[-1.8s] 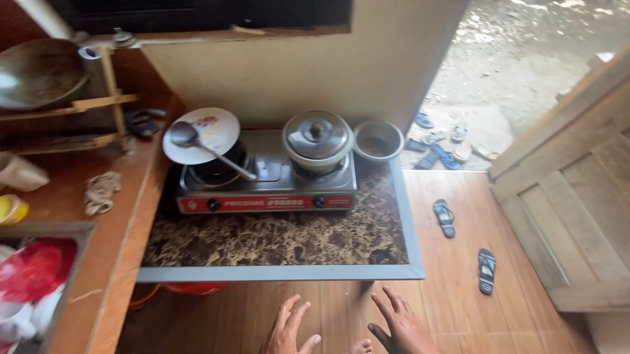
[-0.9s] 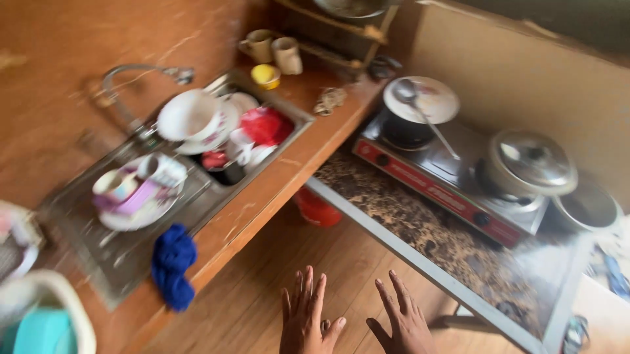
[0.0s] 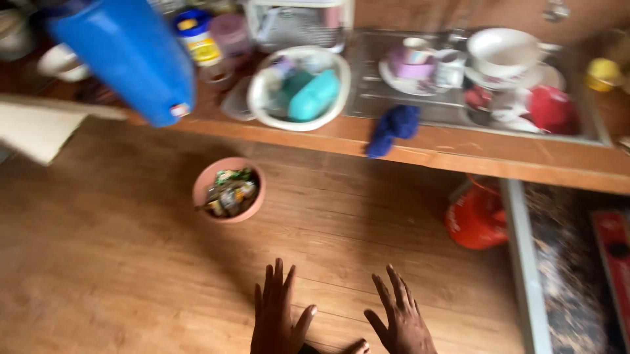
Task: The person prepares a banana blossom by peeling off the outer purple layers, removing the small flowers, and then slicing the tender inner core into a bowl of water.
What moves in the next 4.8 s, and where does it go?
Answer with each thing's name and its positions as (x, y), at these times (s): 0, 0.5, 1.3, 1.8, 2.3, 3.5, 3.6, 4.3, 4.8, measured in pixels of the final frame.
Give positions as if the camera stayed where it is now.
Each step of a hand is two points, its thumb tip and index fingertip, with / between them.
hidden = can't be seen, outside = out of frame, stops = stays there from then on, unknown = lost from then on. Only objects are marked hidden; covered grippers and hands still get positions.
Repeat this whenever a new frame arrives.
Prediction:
black-handled kitchen knife: hidden hidden (93, 80) (93, 80) (93, 80) (100, 107) (116, 127) (129, 119) (133, 109)
white scalloped bowl: (63, 63) (63, 63) (63, 63) (63, 63) (63, 63) (68, 51) (72, 55) (79, 51) (79, 51)
purple banana blossom: (98, 93) (98, 93) (98, 93) (98, 93) (98, 93) (98, 93) (98, 93) (98, 93) (121, 74)
left hand: (314, 305)/(293, 266) (162, 314)/(139, 287) (69, 271)/(49, 262) (61, 243)/(59, 240) (33, 234)/(33, 226) (37, 67)/(53, 68) (47, 68)/(59, 77) (58, 84)/(64, 81) (112, 86)/(106, 52)
right hand: (366, 314)/(375, 275) (201, 291)/(198, 254) (92, 218)/(87, 192) (70, 152)/(72, 139) (40, 94)/(56, 81) (79, 133)/(95, 133) (92, 153)/(118, 151) (118, 133)/(128, 135) (121, 124)/(130, 128)

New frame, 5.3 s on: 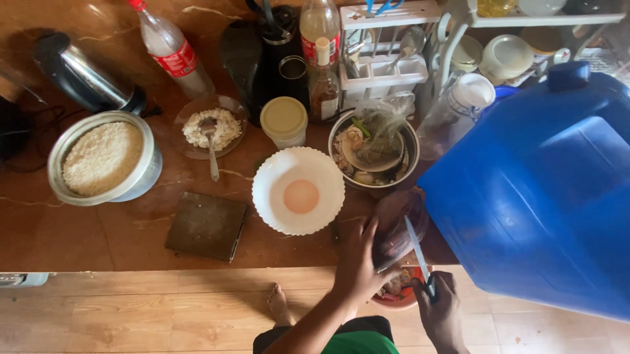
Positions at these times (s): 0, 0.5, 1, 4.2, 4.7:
black-handled kitchen knife: (421, 261) (431, 217) (426, 216) hidden hidden
white scalloped bowl: (298, 191) (298, 191) (298, 191) outside outside
purple banana blossom: (397, 229) (392, 234) (386, 231) hidden outside
left hand: (402, 271)/(374, 217) (267, 226)/(273, 225) (252, 223)/(257, 220) outside outside
right hand: (415, 283)/(424, 291) (383, 243)/(415, 254) (369, 234)/(399, 236) unknown

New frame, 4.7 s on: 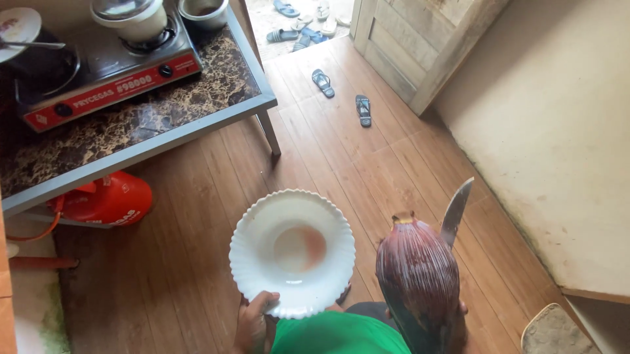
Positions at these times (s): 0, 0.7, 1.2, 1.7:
black-handled kitchen knife: (453, 221) (423, 44) outside outside
white scalloped bowl: (292, 253) (283, 81) outside outside
purple banana blossom: (418, 280) (394, 88) outside outside
left hand: (274, 292)/(260, 267) (269, 94)/(264, 94) (295, 7)/(285, 14) outside
right hand: outside/(386, 317) (421, 98)/(390, 87) outside/(388, 15) outside

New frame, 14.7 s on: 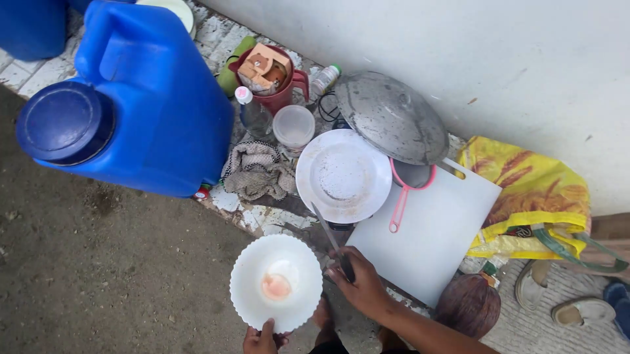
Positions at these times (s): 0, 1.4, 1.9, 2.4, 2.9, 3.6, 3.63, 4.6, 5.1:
black-handled kitchen knife: (333, 241) (502, 278) (465, 292) (459, 314) (443, 267) (445, 268) (444, 265) (437, 246) (430, 246)
white scalloped bowl: (276, 282) (270, 230) stops
purple banana blossom: (467, 307) (503, 317) (446, 276) (443, 264) (446, 261) (449, 261) (448, 260) (448, 255) (457, 256)
left hand: (267, 314)/(264, 310) (446, 333)/(435, 276) (412, 301)/(418, 244) (416, 294)/(414, 241) (414, 288)/(419, 242) (415, 288)/(418, 241) (415, 288)/(418, 242) (420, 290)/(415, 239) (422, 289)/(414, 236)
right hand: (344, 278)/(341, 269) (480, 304)/(474, 303) (474, 324)/(471, 338) (469, 330)/(464, 352) (455, 282)/(443, 297) (460, 287)/(446, 301) (461, 290)/(447, 304) (452, 275)/(441, 292) (449, 270)/(426, 272)

